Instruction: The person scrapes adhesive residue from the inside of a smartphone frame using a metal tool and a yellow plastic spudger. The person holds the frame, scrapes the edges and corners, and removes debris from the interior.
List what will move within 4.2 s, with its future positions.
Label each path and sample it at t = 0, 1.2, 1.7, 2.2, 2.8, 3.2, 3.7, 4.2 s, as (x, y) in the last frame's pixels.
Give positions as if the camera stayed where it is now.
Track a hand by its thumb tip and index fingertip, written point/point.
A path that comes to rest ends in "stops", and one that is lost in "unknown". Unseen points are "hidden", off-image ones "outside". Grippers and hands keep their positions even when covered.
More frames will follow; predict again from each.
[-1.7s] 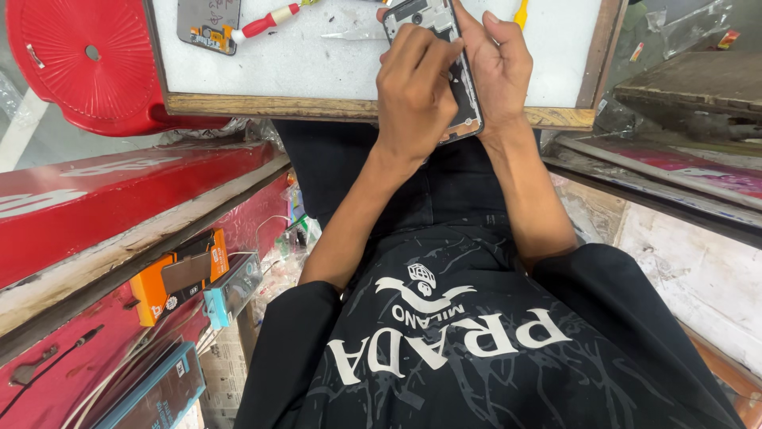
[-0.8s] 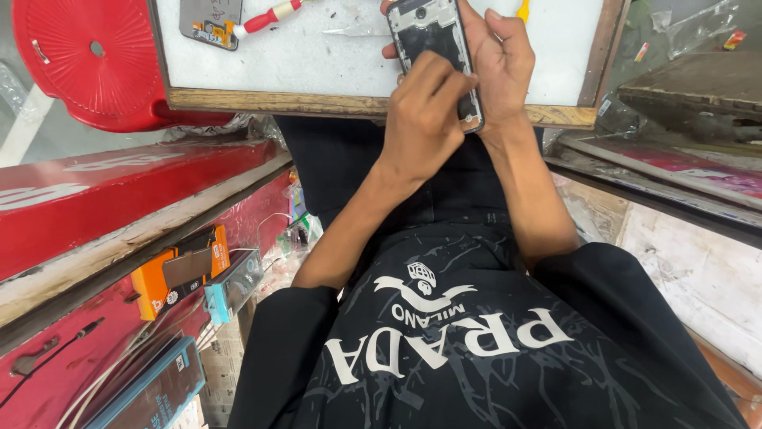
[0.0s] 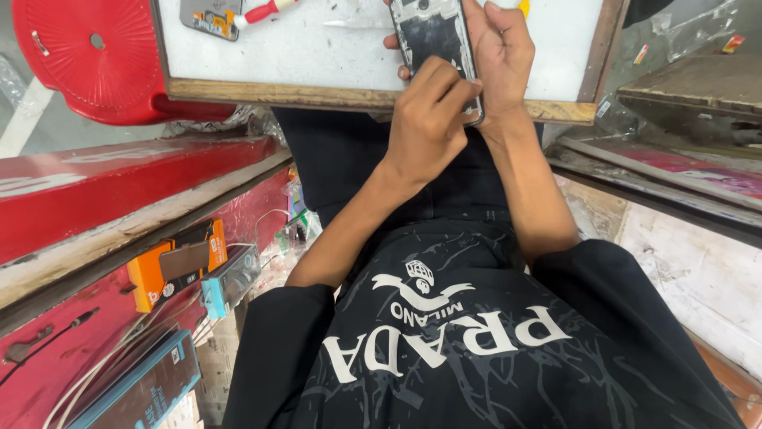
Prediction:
smartphone frame: (437, 52) (431, 52) (437, 51) (445, 62) (444, 64) (449, 63) (450, 63) (443, 60)
left hand: (458, 104)/(470, 86) (452, 107)/(465, 87) (456, 125)/(470, 110) (440, 24)/(438, 11) outside (440, 18)/outside (438, 34)/(456, 9) (449, 54)/(465, 35)
right hand: (496, 7)/outside (490, 8)/outside (495, 1)/outside (477, 1)/(443, 4) (476, 8)/(447, 8) (479, 7)/(445, 5) (480, 8)/(451, 8) outside/(444, 3)

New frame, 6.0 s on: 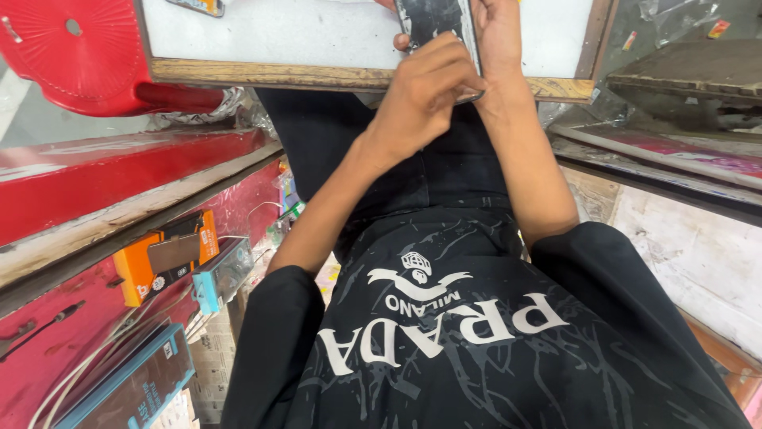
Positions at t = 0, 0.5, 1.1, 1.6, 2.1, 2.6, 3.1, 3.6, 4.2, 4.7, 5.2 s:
smartphone frame: (438, 27) (436, 24) (437, 24) (437, 26) (423, 38) (380, 32) (364, 33) (366, 38) (359, 25) stops
left hand: (452, 89)/(471, 84) (452, 92)/(472, 83) (450, 85)/(470, 81) (460, 90)/(466, 85) outside/(385, 9) (326, 1)/outside (297, 4)/outside outside outside (397, 22)/outside (403, 1)/outside
right hand: outside outside outside outside outside outside outside (418, 25)/outside (429, 30)/outside (422, 49)/outside (422, 45)/outside

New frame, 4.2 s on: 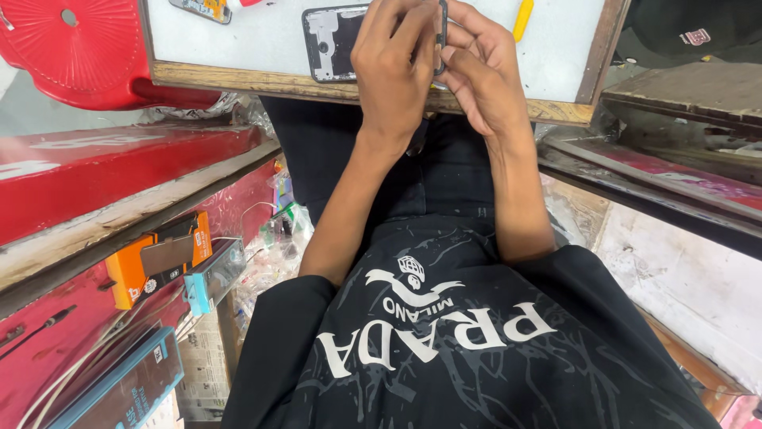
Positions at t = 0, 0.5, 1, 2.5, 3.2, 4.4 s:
smartphone frame: (375, 42) (376, 42) (380, 41) (396, 53) stops
left hand: (429, 21)/(430, 5) (413, 41)/(437, 20) (420, 21)/(436, 4) (443, 9)/outside (438, 9)/outside (434, 16)/outside
right hand: (443, 52)/(429, 1) (436, 69)/outside (437, 65)/outside (438, 42)/outside (442, 41)/outside (460, 24)/outside

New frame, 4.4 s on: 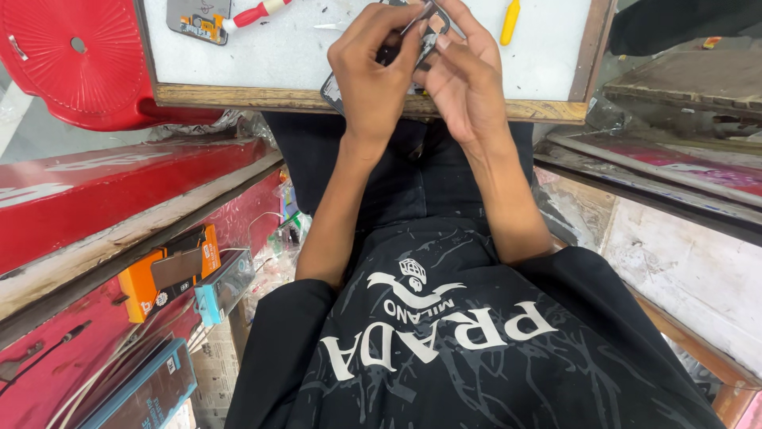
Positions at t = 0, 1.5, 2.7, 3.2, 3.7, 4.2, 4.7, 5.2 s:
smartphone frame: (387, 58) (389, 58) (379, 64) (379, 62) (386, 67) (402, 94) stops
left hand: (420, 26)/(421, 6) (415, 26)/(415, 12) (419, 32)/(421, 25) (428, 41)/(430, 30) (430, 31)/(434, 16) (434, 46)/(425, 40) (421, 39)/(430, 23) (419, 53)/(427, 49)
right hand: (445, 32)/outside (444, 17)/(447, 19) (430, 41)/(418, 6) (431, 40)/(418, 2) (429, 44)/(418, 4) (436, 50)/(417, 23) (441, 20)/(422, 29) (432, 20)/(414, 27)

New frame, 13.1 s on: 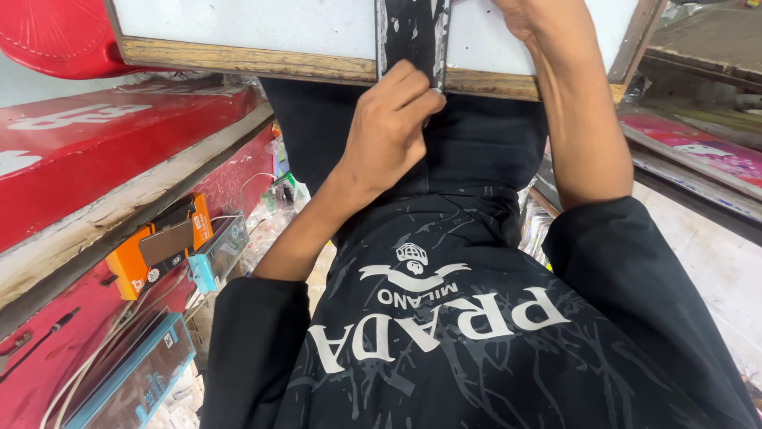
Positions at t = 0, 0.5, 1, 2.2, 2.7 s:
left hand: (418, 118)/(435, 104) (422, 118)/(439, 110) (399, 141)/(424, 130) (313, 20)/outside (403, 113)/(397, 73)

